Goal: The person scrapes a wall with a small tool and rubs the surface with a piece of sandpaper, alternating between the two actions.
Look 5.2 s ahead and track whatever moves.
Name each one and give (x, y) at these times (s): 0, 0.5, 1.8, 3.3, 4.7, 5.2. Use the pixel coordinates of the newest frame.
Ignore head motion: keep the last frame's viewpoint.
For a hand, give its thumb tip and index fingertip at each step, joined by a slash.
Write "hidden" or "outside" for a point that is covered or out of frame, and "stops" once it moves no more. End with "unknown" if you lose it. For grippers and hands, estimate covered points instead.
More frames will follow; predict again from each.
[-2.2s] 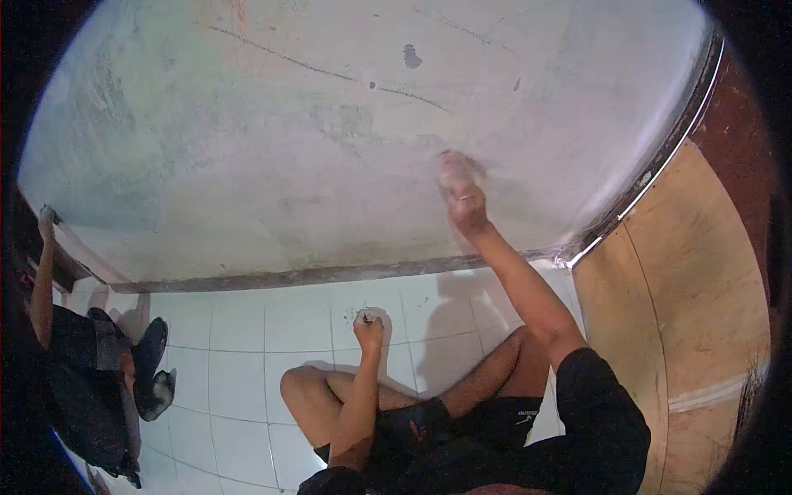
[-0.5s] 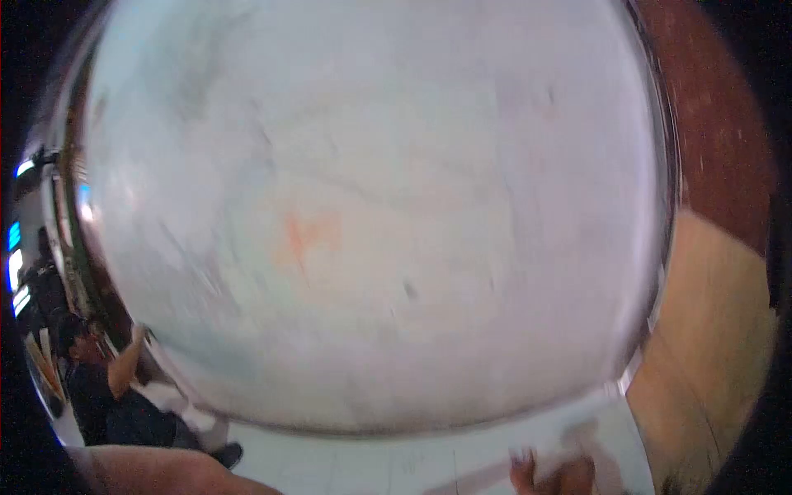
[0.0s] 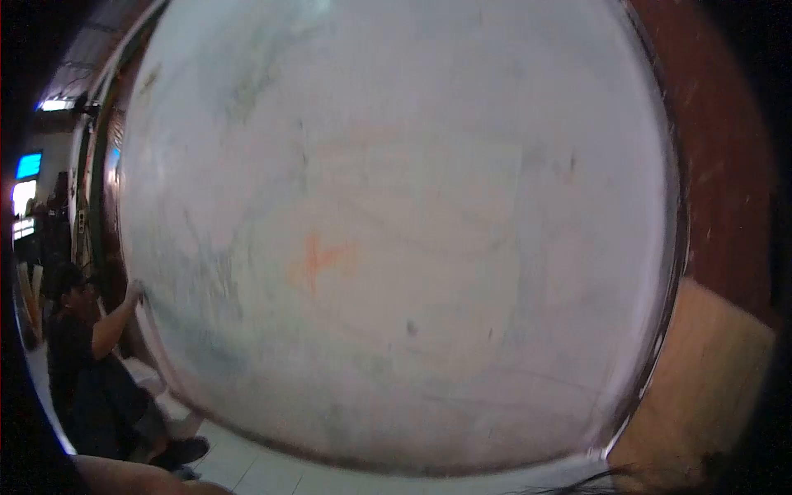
folded sandpaper sheet: outside outside outside (524, 300) (516, 329) (519, 311)

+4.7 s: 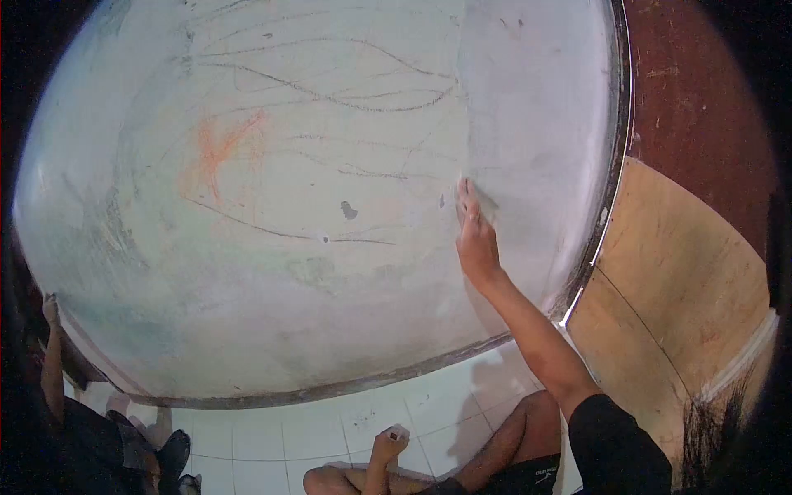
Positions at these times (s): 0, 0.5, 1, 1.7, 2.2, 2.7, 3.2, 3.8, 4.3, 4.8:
folded sandpaper sheet: (474, 198) (476, 177) (462, 253) (432, 432) (434, 429) (425, 434) (443, 429) (474, 195) (480, 163) (479, 160)
small crumpled sandpaper piece: (396, 434) (398, 435) (395, 429) (406, 434) (406, 438) (402, 443) (408, 437) stops
left hand: (406, 437)/(402, 435) (407, 437)/(405, 434) (402, 432)/(399, 430) (414, 440)/(416, 431) (416, 440)/(416, 434) (414, 440)/(413, 438) (417, 435)/(416, 435) (423, 433)/(419, 432) (418, 432)/(417, 431) (416, 431)/(416, 432)
right hand: (467, 209)/(468, 180) (470, 196)/(470, 169) (461, 269)/(461, 242) (429, 439)/(431, 428) (428, 433)/(433, 423) (425, 442)/(421, 432) (440, 432)/(432, 418) (466, 215)/(465, 187) (471, 192)/(466, 157) (474, 186)/(465, 152)

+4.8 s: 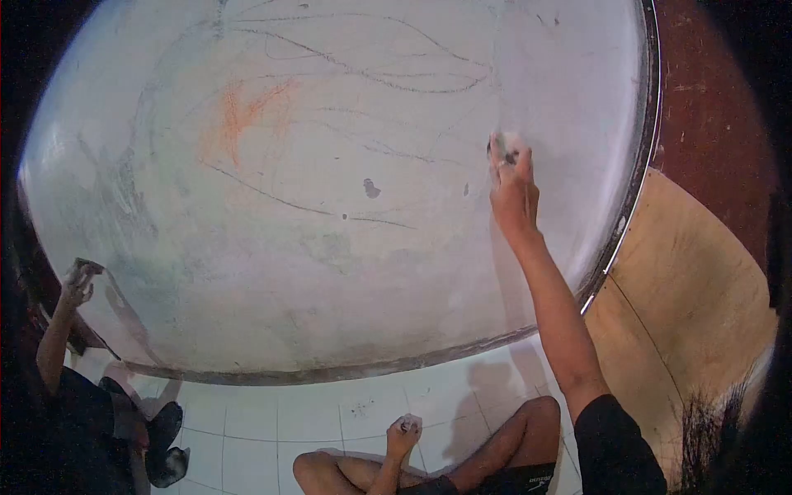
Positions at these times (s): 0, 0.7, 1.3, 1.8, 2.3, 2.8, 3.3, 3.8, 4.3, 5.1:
folded sandpaper sheet: (507, 151) (509, 131) (503, 164) (486, 217) (485, 226) (485, 219) (492, 162) (497, 167) (456, 401) (429, 429)
left hand: (414, 424)/(413, 424) (416, 422)/(416, 423) (409, 423)/(411, 424) (411, 425)/(413, 424) (413, 424)/(414, 424) (418, 423)/(417, 424) (415, 423)/(415, 424) (417, 427)/(417, 426) (415, 428)/(416, 427) (430, 426)/(432, 428)
right hand: (500, 177)/(495, 141) (500, 156)/(501, 121) (489, 189)/(496, 153) (481, 237)/(482, 201) (481, 241)/(477, 205) (485, 240)/(477, 204) (488, 195)/(484, 152) (487, 201)/(487, 160) (451, 414)/(445, 401) (435, 434)/(426, 424)

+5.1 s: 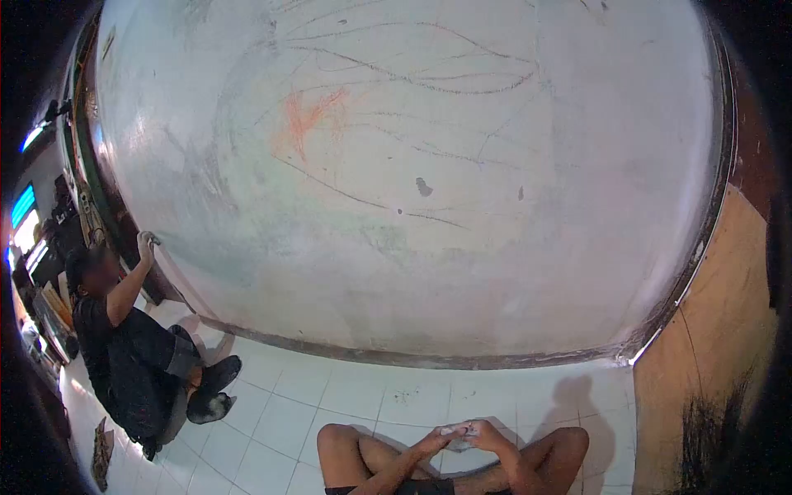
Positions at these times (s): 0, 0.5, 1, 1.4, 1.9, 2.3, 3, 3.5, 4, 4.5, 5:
folded sandpaper sheet: (458, 431) (408, 359) (357, 248) (357, 246) (352, 235) (352, 221) (346, 200) (355, 234) (364, 249) (357, 254) (351, 223)
small crumpled sandpaper piece: (444, 432) (463, 421) (462, 434) (463, 428) stops
left hand: (459, 429)/(462, 431) (408, 361)/(409, 358) (367, 254)/(359, 231) (371, 250)/(361, 228) (367, 241)/(358, 218) (366, 232)/(360, 207) (368, 212)/(353, 188) (376, 241)/(363, 217) (380, 257)/(371, 233) (374, 261)/(367, 237) (376, 232)/(356, 207)

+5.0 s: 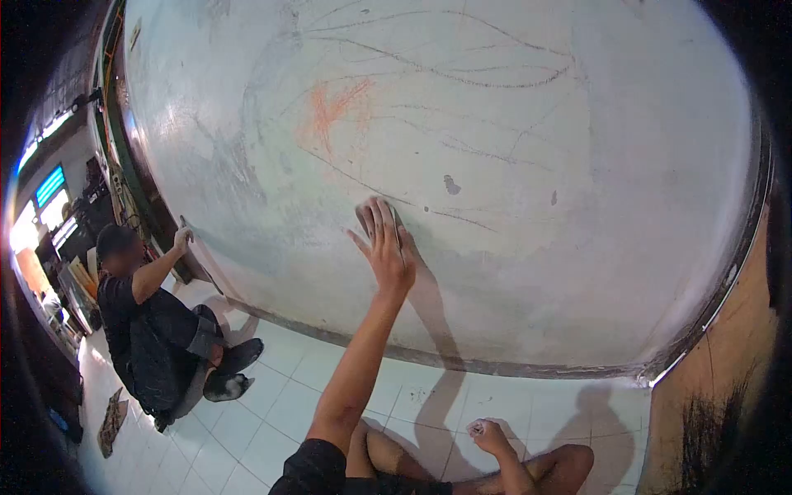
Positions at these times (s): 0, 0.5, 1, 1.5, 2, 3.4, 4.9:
folded sandpaper sheet: (375, 219) (379, 219) (392, 248) (389, 234) (394, 237) (444, 331) (441, 305)
left hand: (400, 229)/(381, 202) (404, 228)/(383, 200) (416, 256)/(392, 230) (412, 243)/(389, 215) (416, 242)/(396, 214) (427, 331)/(438, 329) (479, 418)/(488, 427)
right hand: (468, 431)/(470, 429) (469, 433)/(471, 431) (470, 437)/(470, 435) (468, 436)/(470, 433) (472, 439)/(471, 435) (469, 438)/(472, 435) (431, 306)/(442, 272)

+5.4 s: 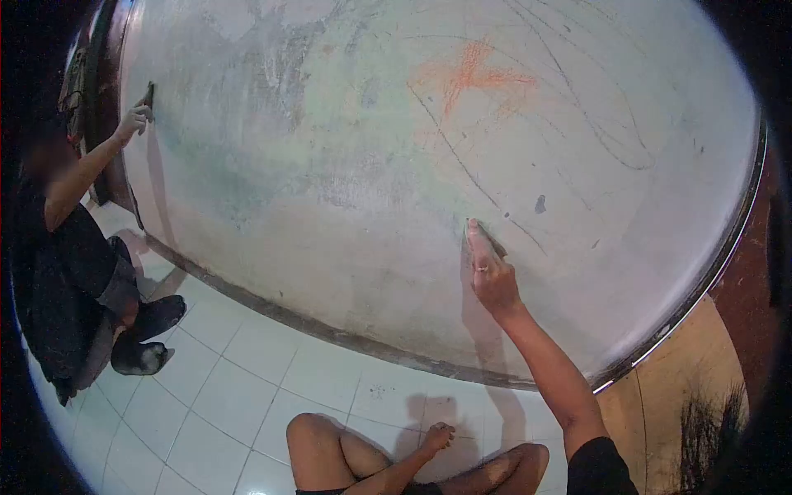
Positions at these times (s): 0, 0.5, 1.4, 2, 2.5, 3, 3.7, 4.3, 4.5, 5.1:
folded sandpaper sheet: (485, 241) (475, 215) (475, 237) (487, 250) (481, 231) (503, 248) (498, 249) (489, 235) (490, 239) (494, 262)
left hand: (453, 426)/(454, 430) (452, 429)/(452, 432) (463, 437)/(459, 436) (450, 429)/(447, 429) (461, 426)/(450, 434) (463, 432)/(457, 431) (462, 445)/(465, 438) (460, 442)/(462, 435) (460, 439)/(461, 435) (462, 450)/(459, 447)
right hand: (478, 255)/(475, 229) (468, 239)/(460, 206) (467, 252)/(461, 225) (478, 260)/(477, 237) (481, 255)/(477, 233) (497, 264)/(493, 241) (494, 267)/(485, 242) (488, 257)/(480, 230) (490, 260)/(482, 235) (485, 274)/(486, 250)

